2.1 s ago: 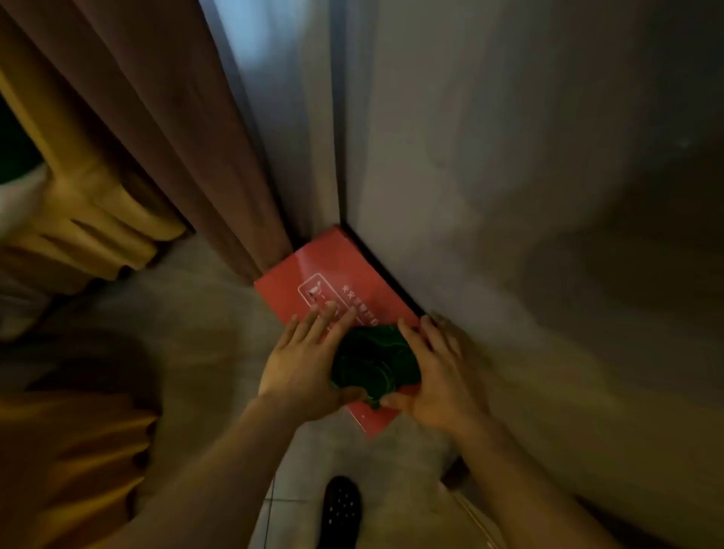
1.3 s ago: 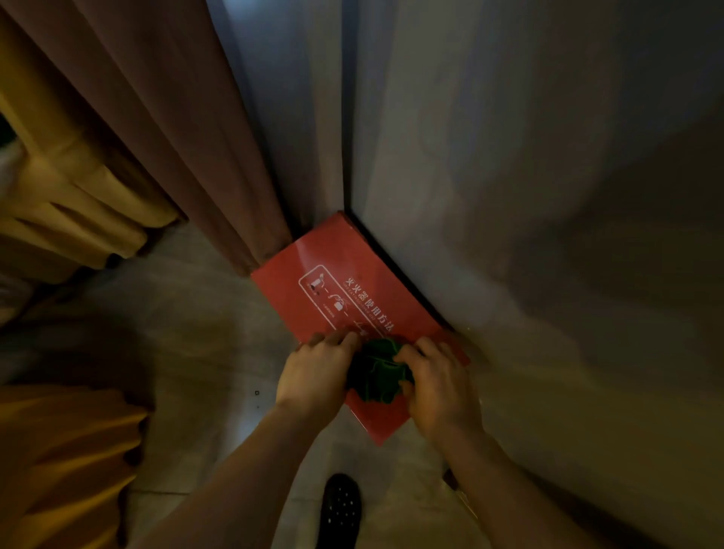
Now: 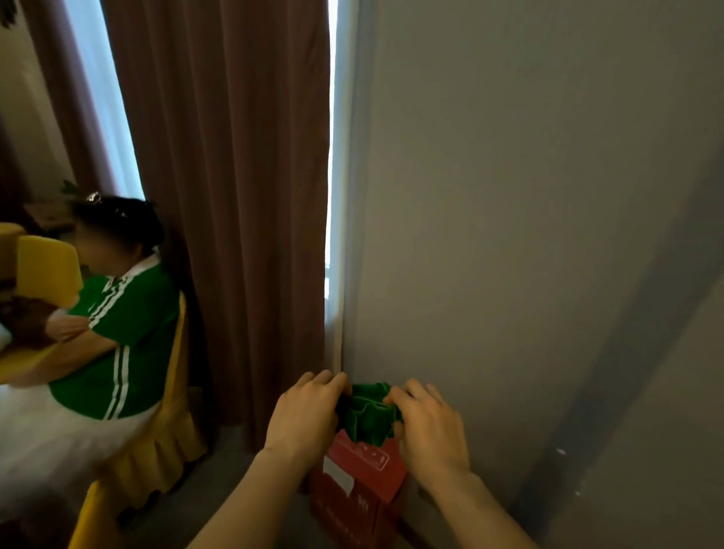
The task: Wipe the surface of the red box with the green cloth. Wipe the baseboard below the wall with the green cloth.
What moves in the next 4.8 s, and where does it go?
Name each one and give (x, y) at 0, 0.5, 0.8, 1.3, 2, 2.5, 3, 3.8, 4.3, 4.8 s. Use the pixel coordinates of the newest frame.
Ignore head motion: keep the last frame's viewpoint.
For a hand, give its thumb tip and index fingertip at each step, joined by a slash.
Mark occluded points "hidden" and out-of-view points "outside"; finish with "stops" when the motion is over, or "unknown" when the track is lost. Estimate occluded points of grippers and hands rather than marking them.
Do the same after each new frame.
green cloth: (369, 413) (476, 396) (578, 414) (591, 408) (513, 403) (501, 454) (475, 524) outside stops
left hand: (333, 406)/(351, 384) (433, 387)/(452, 362) (529, 401)/(548, 378) (544, 397)/(566, 378) (482, 391)/(499, 380) (473, 446)/(487, 432) (454, 512)/(467, 501) outside outside outside
right hand: (398, 419)/(386, 397) (512, 407)/(497, 380) (619, 431)/(602, 402) (633, 429)/(620, 402) (539, 422)/(536, 402) (523, 477)/(519, 459) outside/(489, 531) outside outside outside

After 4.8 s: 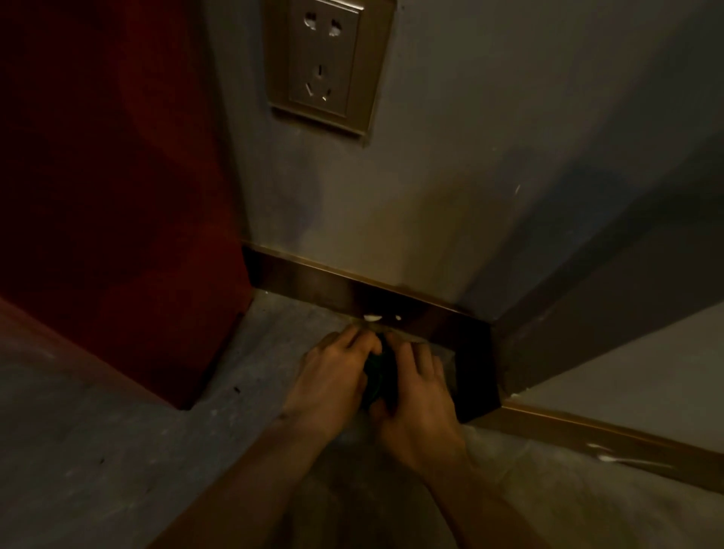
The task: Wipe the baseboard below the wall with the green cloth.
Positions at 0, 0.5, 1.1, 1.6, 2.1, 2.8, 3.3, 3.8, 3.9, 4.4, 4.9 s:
green cloth: (379, 374) (355, 371) (360, 369) (341, 355) (342, 351) (367, 357) (376, 362) (384, 367) (384, 367) (383, 365) (374, 363)
left hand: (360, 369)/(380, 344) (373, 400)/(344, 315) (367, 408)/(320, 321) (374, 398)/(322, 315) (367, 405)/(315, 322) stops
right hand: (373, 398)/(385, 334) (363, 391)/(362, 348) (379, 398)/(384, 350) (355, 348)/(345, 327) (361, 343)/(360, 332) (398, 360)/(394, 351) (401, 358)/(397, 352) (412, 364)/(405, 352) (415, 365)/(404, 347) (412, 362)/(406, 329) (400, 365)/(392, 329)

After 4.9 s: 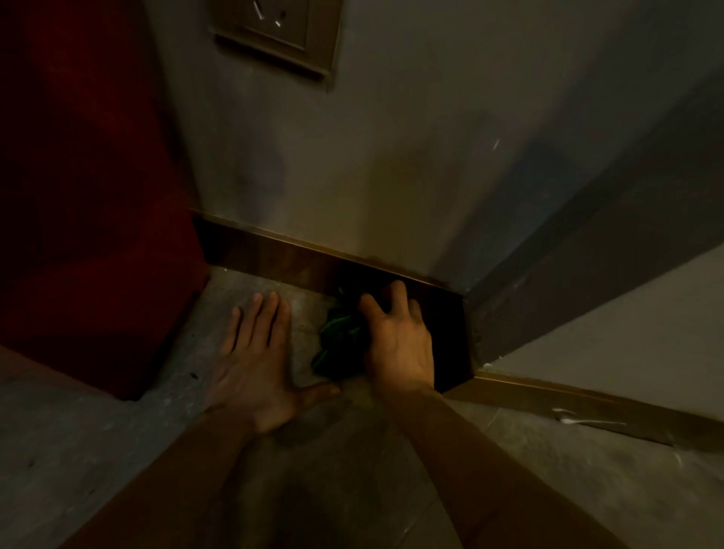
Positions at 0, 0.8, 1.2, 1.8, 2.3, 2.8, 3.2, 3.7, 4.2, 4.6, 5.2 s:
green cloth: (344, 340) (332, 381) (328, 358) (330, 342) (367, 344) (356, 361) (365, 387) (461, 457) (562, 511) outside (653, 536)
left hand: (340, 382)/(282, 293) (321, 400)/(334, 343) (343, 400)/(305, 292) (349, 389)/(295, 304) (348, 391)/(295, 302) (367, 396)/(343, 299) (337, 385)/(358, 353) (435, 449)/(449, 417) (532, 500)/(541, 463) outside (630, 536)/(623, 482)
right hand: (371, 341)/(363, 304) (345, 398)/(343, 355) (348, 375)/(353, 322) (354, 320)/(353, 306) (404, 338)/(396, 320) (370, 380)/(375, 333) (380, 414)/(373, 360) (473, 505)/(482, 426) (582, 541)/(590, 479) outside outside/(665, 500)

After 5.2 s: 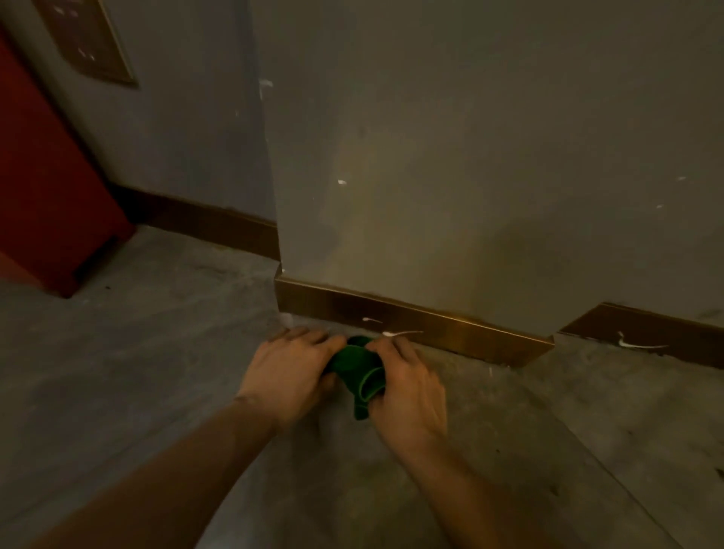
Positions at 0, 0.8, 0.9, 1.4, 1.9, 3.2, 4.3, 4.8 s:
green cloth: (359, 371) (354, 357) (352, 353) (332, 356) (336, 352) (446, 397) (449, 421) (537, 393)
left hand: (341, 370)/(349, 339) (366, 386)/(335, 320) (366, 390)/(325, 316) (366, 389)/(316, 329) (364, 387)/(316, 327) (362, 387)/(315, 319) (435, 418)/(450, 398) (516, 392)/(529, 374)
right hand: (366, 389)/(364, 345) (365, 369)/(366, 340) (368, 380)/(362, 345) (358, 375)/(342, 343) (355, 351)/(353, 342) (461, 391)/(451, 371) (449, 450)/(458, 379) (552, 417)/(557, 372)

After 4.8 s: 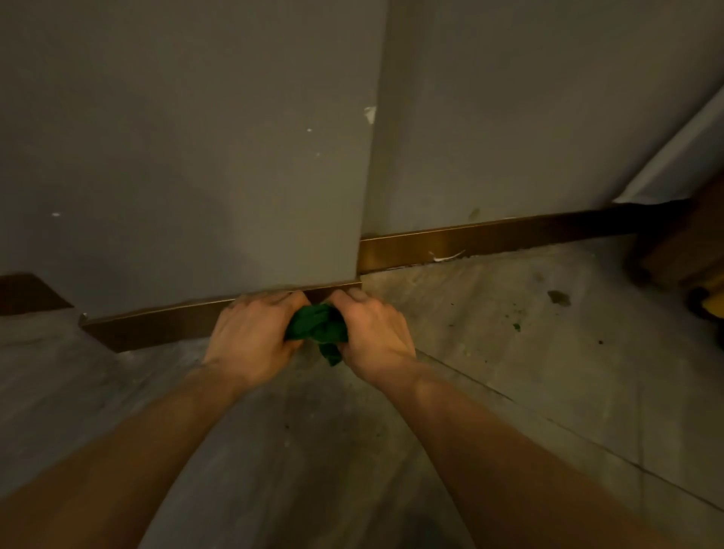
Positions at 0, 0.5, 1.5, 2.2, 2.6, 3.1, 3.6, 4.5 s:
green cloth: (318, 327) (479, 215) (502, 278) (447, 263) (435, 268) (437, 277) (425, 279) (442, 272)
left hand: (302, 333)/(305, 315) (453, 226)/(462, 205) (485, 283)/(496, 254) (444, 268)/(438, 243) (435, 272)/(427, 252) (447, 294)/(427, 257) (452, 295)/(405, 267) (451, 296)/(405, 267)
right hand: (336, 341)/(326, 305) (501, 235)/(502, 194) (509, 295)/(509, 259) (458, 274)/(445, 241) (446, 274)/(436, 250) (447, 278)/(439, 259) (437, 279)/(428, 260) (468, 263)/(463, 253)

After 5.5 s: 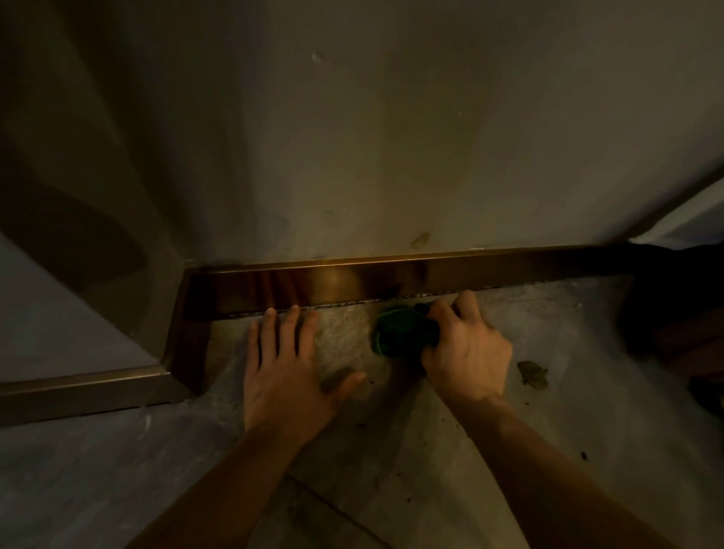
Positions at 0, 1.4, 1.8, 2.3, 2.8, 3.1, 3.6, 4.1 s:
green cloth: (404, 333) (362, 317) (437, 310) (389, 347) (378, 364) (370, 379) (456, 436) hidden
left hand: (364, 369)/(309, 309) (375, 376)/(317, 308) (374, 376)/(321, 310) (386, 379)/(349, 294) (343, 372)/(361, 337) (331, 382)/(354, 351) (382, 420)/(415, 377) unknown
right hand: (429, 339)/(435, 314) (391, 322)/(388, 295) (458, 322)/(465, 287) (407, 356)/(409, 328) (395, 388)/(387, 332) (403, 391)/(390, 347) (515, 462)/(487, 383) unknown

